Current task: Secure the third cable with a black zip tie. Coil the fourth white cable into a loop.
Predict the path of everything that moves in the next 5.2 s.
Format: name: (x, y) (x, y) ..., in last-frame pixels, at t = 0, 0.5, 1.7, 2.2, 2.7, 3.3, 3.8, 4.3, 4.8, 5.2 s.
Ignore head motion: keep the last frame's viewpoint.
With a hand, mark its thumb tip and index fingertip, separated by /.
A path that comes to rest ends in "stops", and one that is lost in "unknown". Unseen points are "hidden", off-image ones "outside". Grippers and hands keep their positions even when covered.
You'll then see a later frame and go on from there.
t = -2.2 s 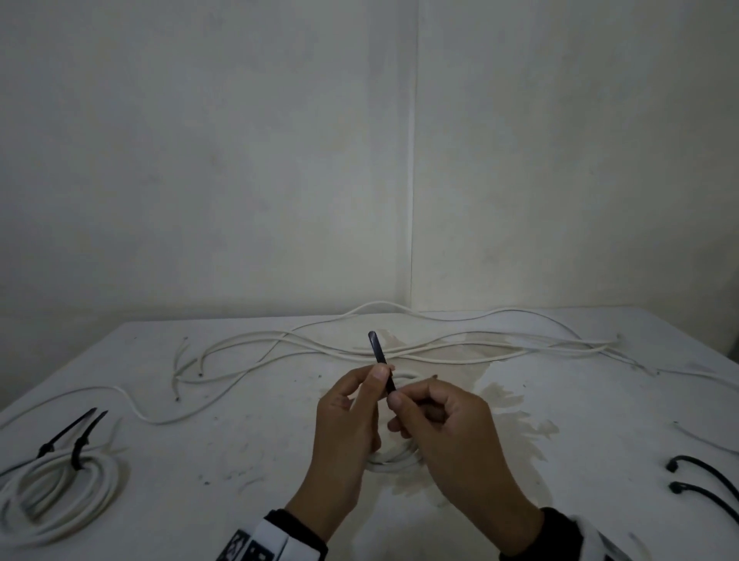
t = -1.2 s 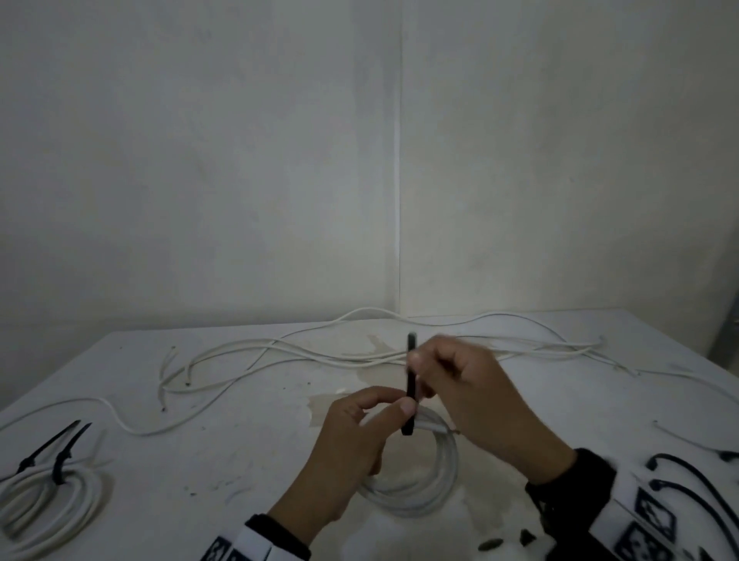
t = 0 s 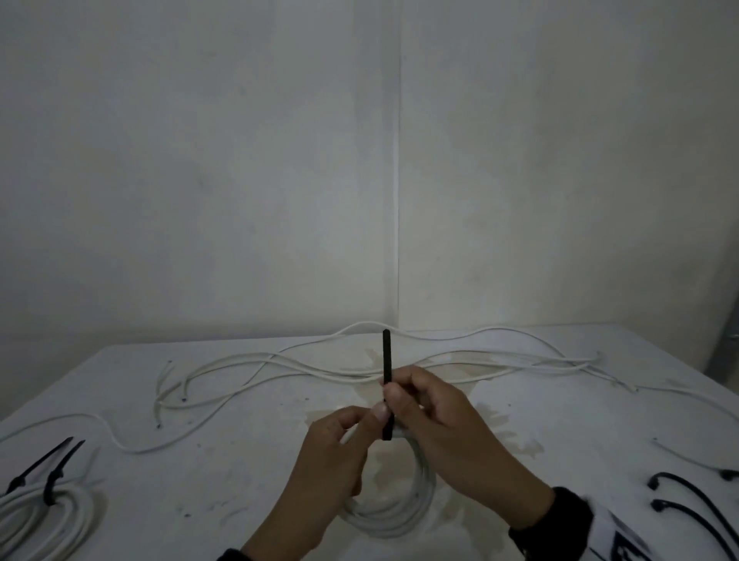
white cable (third): (388, 484) (349, 436) (112, 512) (96, 521) (78, 521) (55, 520) stops
black zip tie: (388, 387) (354, 355) (126, 434) (104, 462) stops
white cable (fourth): (344, 375) (344, 375) (344, 375) (344, 375) (344, 375) (335, 373) (329, 350) (373, 308) (391, 327) (395, 319)
left hand: (384, 399)/(395, 430) (300, 392)/(334, 396) (63, 494)/(76, 504) (57, 492)/(55, 489) (171, 401)/(166, 395) (225, 391)/(219, 378) (236, 400)/(223, 360) (248, 376)/(241, 388) (231, 403)/(230, 413) (224, 402)/(229, 412)
right hand: (380, 386)/(374, 393) (366, 382)/(355, 406) (195, 457)/(222, 409) (268, 442)/(292, 409) (305, 411)/(327, 381) (330, 381)/(335, 377) (337, 355)/(337, 360) (402, 297)/(399, 303) (426, 318)/(424, 322) (443, 314)/(442, 315)

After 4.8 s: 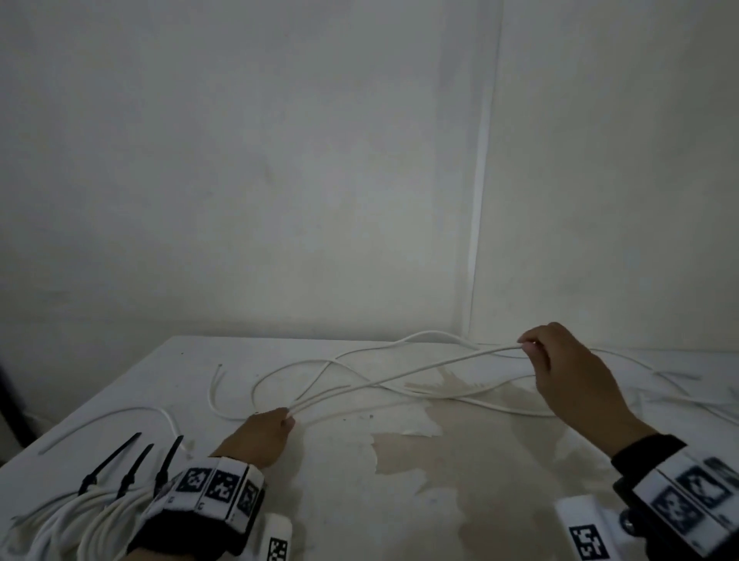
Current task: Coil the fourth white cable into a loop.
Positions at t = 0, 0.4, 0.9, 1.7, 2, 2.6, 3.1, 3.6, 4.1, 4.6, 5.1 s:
white cable (fourth): (485, 352) (496, 346) (432, 356) (448, 448) (457, 462) (463, 454) (467, 451) (475, 453) (452, 458) (469, 469) (473, 499)
left hand: (294, 416)/(292, 426) (289, 418)/(294, 431) (286, 368)/(304, 384) (434, 419)/(448, 460) (450, 428)/(455, 464) (431, 394)/(446, 408) (414, 390)/(417, 410) (435, 435)/(428, 426) (422, 399)/(414, 420) (440, 416)/(427, 432) (428, 448)/(422, 500)
right hand: (526, 342)/(522, 346) (554, 341)/(549, 341) (526, 420)/(499, 393) (448, 398)/(443, 402) (472, 381)/(461, 387) (471, 385)/(455, 404) (467, 384)/(467, 409) (477, 381)/(478, 408) (469, 402)/(484, 434) (481, 410)/(497, 438) (477, 415)/(489, 444)

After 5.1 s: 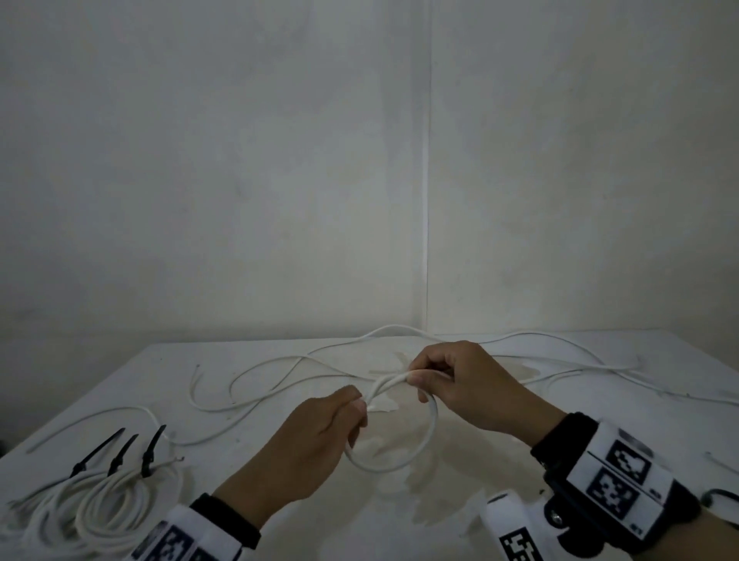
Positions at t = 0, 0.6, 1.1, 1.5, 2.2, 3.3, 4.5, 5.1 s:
white cable (fourth): (391, 421) (382, 389) (318, 348) (323, 369) (368, 422) (389, 394) (401, 382) (393, 362)
left hand: (364, 394)/(360, 433) (343, 371)/(363, 398) (264, 343)/(284, 364) (299, 350)/(317, 374) (360, 381)/(376, 415) (376, 354)/(386, 388) (379, 344)/(391, 379) (357, 333)/(380, 358)
right hand: (404, 371)/(413, 390) (417, 351)/(405, 353) (465, 348)/(464, 355) (391, 440)/(380, 435) (368, 389)/(370, 391) (395, 355)/(394, 361) (439, 317)/(430, 327) (410, 351)/(399, 346)

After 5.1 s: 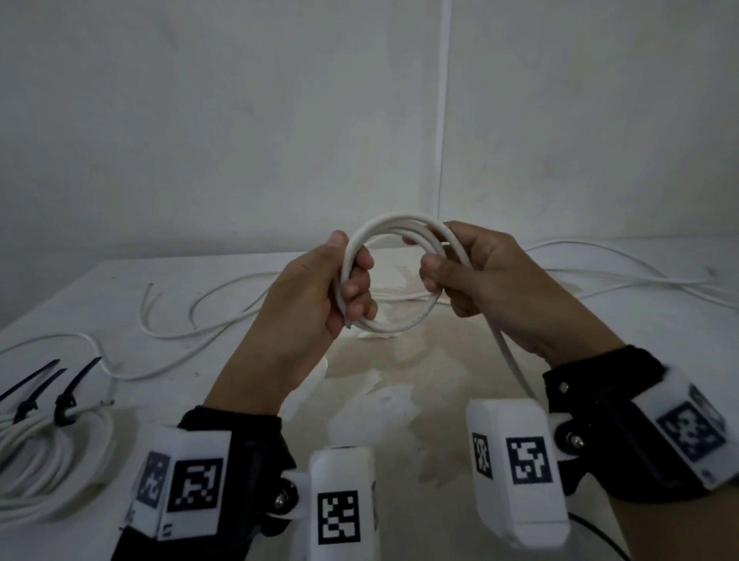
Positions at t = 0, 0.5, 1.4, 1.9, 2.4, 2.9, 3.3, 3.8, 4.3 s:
white cable (fourth): (395, 273) (402, 276) (257, 225) (363, 265) (415, 322) (425, 323) (399, 288) (401, 288) (403, 268)
left hand: (336, 229)/(374, 266) (357, 232)/(378, 268) (181, 193)/(224, 219) (336, 233)/(355, 276) (389, 260)/(412, 309) (390, 256)/(404, 303) (370, 226)/(381, 279) (377, 239)/(356, 282) (354, 226)/(385, 262)
right hand: (421, 257)/(404, 250) (427, 253)/(412, 262) (402, 287)/(382, 283) (365, 296)/(364, 306) (411, 257)/(418, 252) (422, 229)/(424, 262) (425, 246)/(399, 255) (441, 213)/(406, 265) (439, 205)/(415, 245)

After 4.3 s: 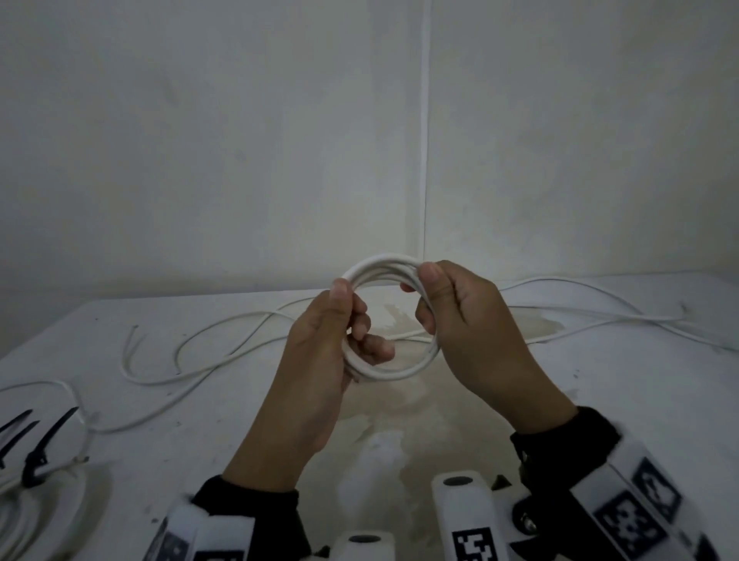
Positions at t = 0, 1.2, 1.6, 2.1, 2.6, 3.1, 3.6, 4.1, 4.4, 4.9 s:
white cable (fourth): (389, 317) (358, 312) (367, 313) (331, 302) (348, 314) (332, 292) (383, 310) (372, 334) (368, 330) (362, 331)
left hand: (341, 277)/(371, 312) (315, 272)/(318, 315) (316, 274)/(325, 317) (286, 266)/(288, 306) (314, 276)/(317, 322) (272, 249)/(287, 299) (318, 296)/(363, 319) (322, 276)/(336, 323) (306, 266)/(345, 314) (305, 282)/(333, 317)
right hand: (421, 257)/(400, 293) (374, 299)/(366, 314) (382, 300)/(366, 295) (371, 316)/(391, 298) (365, 340)/(382, 302) (374, 331)/(372, 252) (397, 273)/(387, 257) (395, 284)/(362, 269) (390, 283)/(359, 288) (401, 286)/(359, 291)

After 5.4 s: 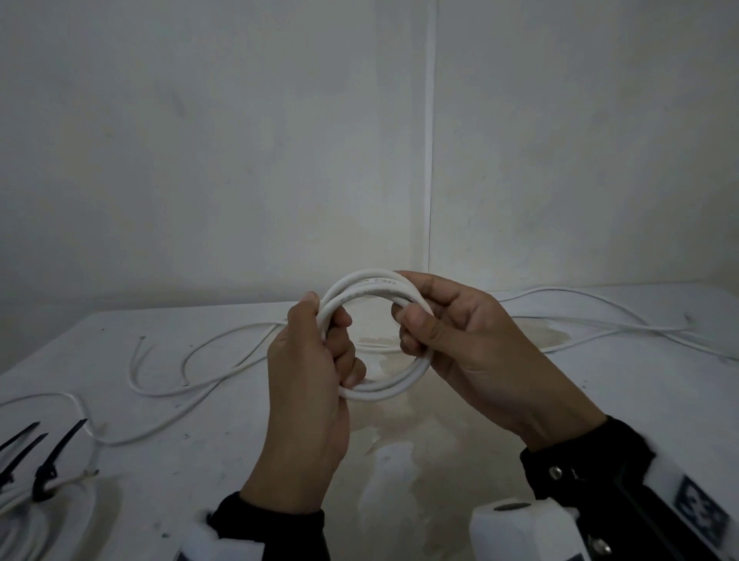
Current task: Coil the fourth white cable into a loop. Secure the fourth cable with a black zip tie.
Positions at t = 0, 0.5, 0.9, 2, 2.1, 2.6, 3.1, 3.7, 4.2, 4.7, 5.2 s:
white cable (fourth): (374, 334) (384, 335) (403, 354) outside outside outside (725, 472) (489, 430) (429, 458) (443, 452) (475, 482)
black zip tie: hidden hidden hidden hidden outside outside outside (613, 480) (476, 526) (467, 478) (497, 464)
left hand: (315, 293)/(349, 325) (332, 301)/(366, 328) (373, 284)/(378, 338) outside outside outside (679, 373)/(690, 438) (458, 352)/(468, 405) (406, 378)/(431, 370) (416, 368)/(444, 354) (424, 372)/(462, 379)
right hand: (395, 309)/(378, 280) (401, 294)/(378, 285) (404, 301)/(379, 297) outside outside outside outside (547, 442)/(581, 460) (430, 418)/(491, 437) (458, 502)/(404, 482) (460, 447)/(480, 498)

